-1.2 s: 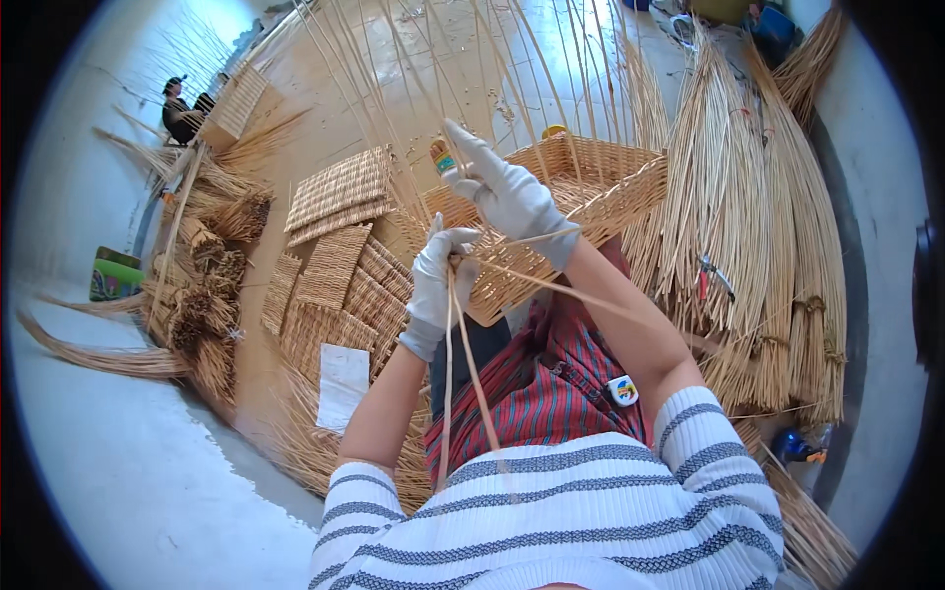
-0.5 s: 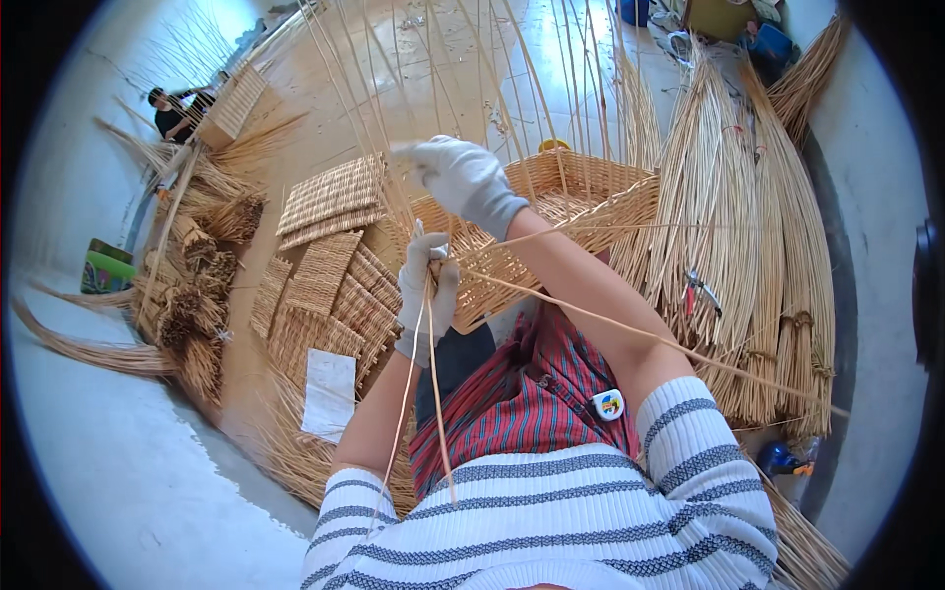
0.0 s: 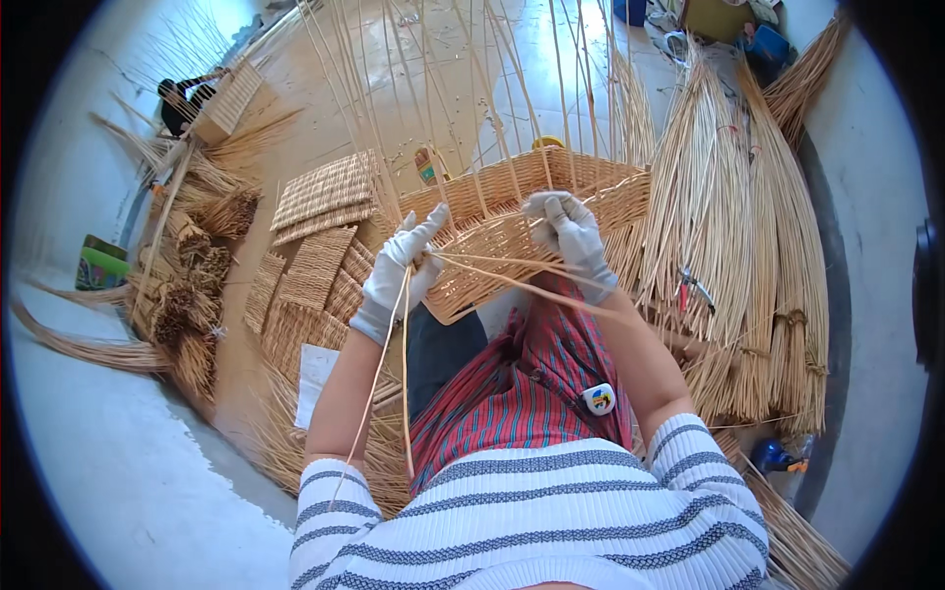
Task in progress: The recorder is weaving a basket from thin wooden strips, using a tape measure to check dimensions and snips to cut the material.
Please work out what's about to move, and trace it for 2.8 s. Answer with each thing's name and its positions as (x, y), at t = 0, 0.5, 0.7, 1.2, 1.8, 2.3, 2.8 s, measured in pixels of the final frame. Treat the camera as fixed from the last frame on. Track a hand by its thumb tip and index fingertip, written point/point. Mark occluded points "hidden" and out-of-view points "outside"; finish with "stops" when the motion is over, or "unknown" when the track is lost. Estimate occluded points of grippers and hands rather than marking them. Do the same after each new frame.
rectangular woven wicker basket: (514, 224) (512, 219) (516, 219) (519, 210) (530, 208) (532, 200) (509, 197)
left hand: (429, 257)/(438, 209) (432, 270)/(412, 263) (493, 253)/(474, 205) (476, 218)/(481, 196) (464, 221)/(477, 193) (504, 198)/(488, 162) (483, 194)/(485, 176)
right hand: (547, 201)/(531, 204) (529, 198)/(522, 203) (519, 186)/(517, 184) (543, 194)/(545, 171) (500, 163)/(493, 181) (561, 169)/(557, 173) (490, 200)/(487, 172)

